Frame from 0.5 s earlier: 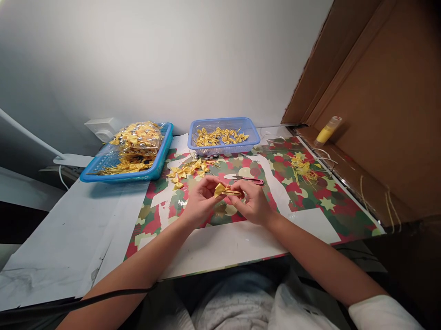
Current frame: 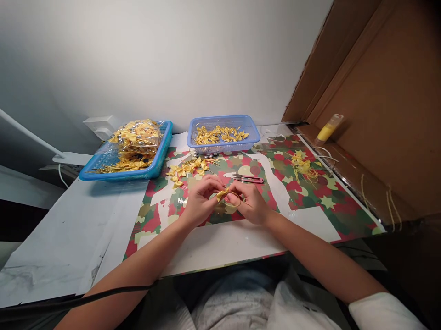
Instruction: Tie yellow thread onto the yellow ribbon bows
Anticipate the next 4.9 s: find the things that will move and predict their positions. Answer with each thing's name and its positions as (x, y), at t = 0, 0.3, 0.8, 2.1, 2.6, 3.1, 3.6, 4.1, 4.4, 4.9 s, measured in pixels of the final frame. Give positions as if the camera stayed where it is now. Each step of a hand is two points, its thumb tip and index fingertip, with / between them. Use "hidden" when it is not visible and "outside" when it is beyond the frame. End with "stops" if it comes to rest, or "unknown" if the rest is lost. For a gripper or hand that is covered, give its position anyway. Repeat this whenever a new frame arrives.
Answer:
yellow ribbon bow: (222, 194) (225, 197) (227, 192) stops
piece of yellow thread: (233, 204) (236, 205) (236, 198) (230, 199) (231, 199) (230, 201) (232, 201) (231, 198) (223, 202) (221, 203)
left hand: (228, 192)/(224, 194) (228, 195)/(224, 193) (227, 195)/(225, 200) (223, 191)/(219, 201) (225, 192)/(224, 196) (226, 193)/(225, 197) (223, 192)/(220, 200) (226, 194)/(219, 199) (227, 193)/(221, 205) (224, 190)/(220, 205)
right hand: (228, 196)/(229, 200) (231, 195)/(233, 202) (233, 192)/(239, 200) (232, 193)/(240, 202) (234, 193)/(239, 201) (230, 193)/(238, 202) (229, 194)/(239, 204) (227, 195)/(239, 202) (234, 188)/(237, 189) (247, 179)/(253, 181)

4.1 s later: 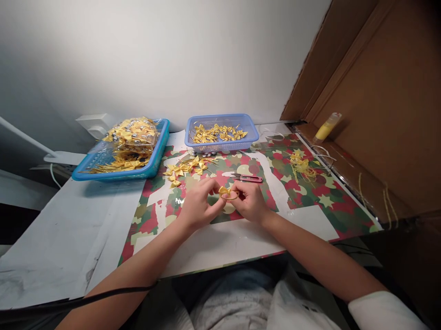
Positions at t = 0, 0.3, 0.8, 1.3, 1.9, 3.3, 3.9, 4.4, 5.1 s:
yellow ribbon bow: (225, 192) (225, 191) (226, 190) (226, 199) (226, 211) (227, 211) (228, 204) (228, 206) (228, 208)
red-handled thread snips: (247, 179) (247, 178) (247, 177) (239, 198) (241, 209) (242, 209) stops
piece of yellow thread: (229, 197) (222, 202) (220, 203) (220, 204) (230, 199) (225, 201) (222, 194) stops
left hand: (224, 194)/(218, 198) (225, 192)/(220, 205) (222, 190)/(219, 205) (222, 198)/(215, 209) (223, 210)/(213, 221) (225, 211)/(214, 220) (224, 202)/(216, 214) (227, 204)/(215, 216) (229, 205)/(216, 218)
right hand: (226, 195)/(237, 202) (233, 188)/(235, 188) (245, 178)/(251, 180) (245, 198)/(249, 205) (244, 205)/(262, 217) (241, 207)/(258, 216) (245, 201)/(256, 215) stops

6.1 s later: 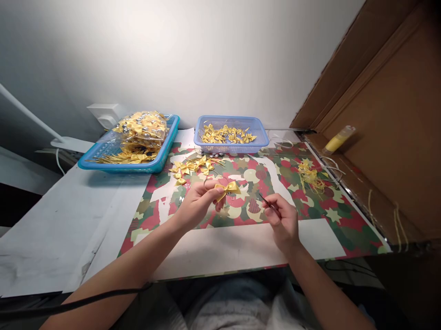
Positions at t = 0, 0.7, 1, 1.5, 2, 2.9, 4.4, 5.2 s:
red-handled thread snips: (268, 204) (250, 189) (263, 181) (261, 189) (243, 192) (240, 192) (243, 187) (242, 188)
left hand: (225, 190)/(221, 207) (224, 188)/(211, 206) (224, 188)/(210, 206) (223, 189)/(214, 207) (227, 188)/(216, 206) (229, 191)/(220, 208) (226, 187)/(227, 196) (227, 188)/(220, 204)
right hand: (263, 207)/(264, 213) (223, 203)/(241, 201) (241, 182)/(258, 188) (244, 184)/(259, 190) (236, 197)/(234, 190) (239, 195)/(232, 187) stops

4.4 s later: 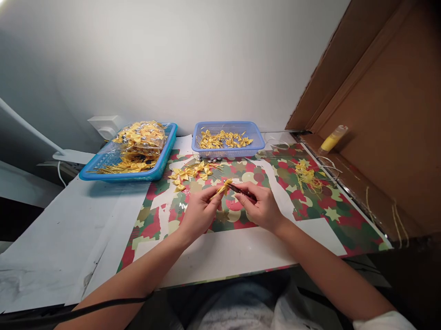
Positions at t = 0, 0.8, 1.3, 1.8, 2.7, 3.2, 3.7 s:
yellow ribbon bow: (225, 186) (225, 186) (223, 189) (219, 185) (227, 196) (226, 192) (206, 142)
red-handled thread snips: (240, 191) (241, 191) (238, 189) (234, 194) (243, 190) (253, 179) (260, 169)
left hand: (224, 191)/(226, 200) (225, 192)/(220, 208) (226, 192)/(220, 203) (221, 189)/(214, 201) (231, 200)/(218, 207) (224, 195)/(217, 201) (209, 148)/(207, 140)
right hand: (236, 194)/(231, 189) (236, 195)/(231, 190) (234, 195)/(226, 184) (235, 202)/(224, 199) (232, 190)/(232, 189) (243, 179)/(241, 177) (262, 175)/(260, 171)

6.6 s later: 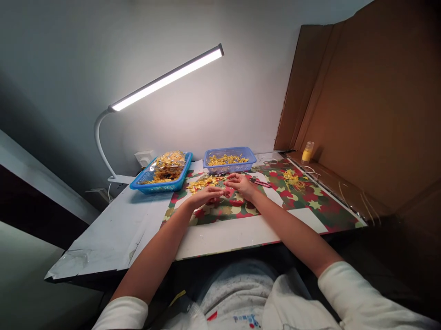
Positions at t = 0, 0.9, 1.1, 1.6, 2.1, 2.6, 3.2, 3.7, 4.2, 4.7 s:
left hand: (224, 194)/(226, 197) (227, 187)/(227, 191) (228, 187)/(227, 192) (225, 184)/(225, 188) (222, 185)/(222, 190) stops
right hand: (225, 183)/(229, 179) (225, 183)/(230, 180) (225, 183)/(226, 178) (222, 186)/(226, 186) (223, 185)/(227, 187) stops

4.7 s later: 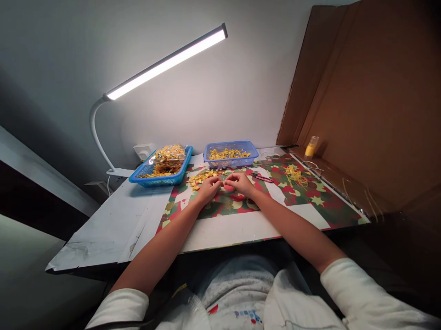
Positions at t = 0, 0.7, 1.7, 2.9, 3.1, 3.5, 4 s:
left hand: (221, 182)/(222, 188) (212, 190)/(208, 196) (224, 179)/(222, 184) (227, 183)/(224, 187) stops

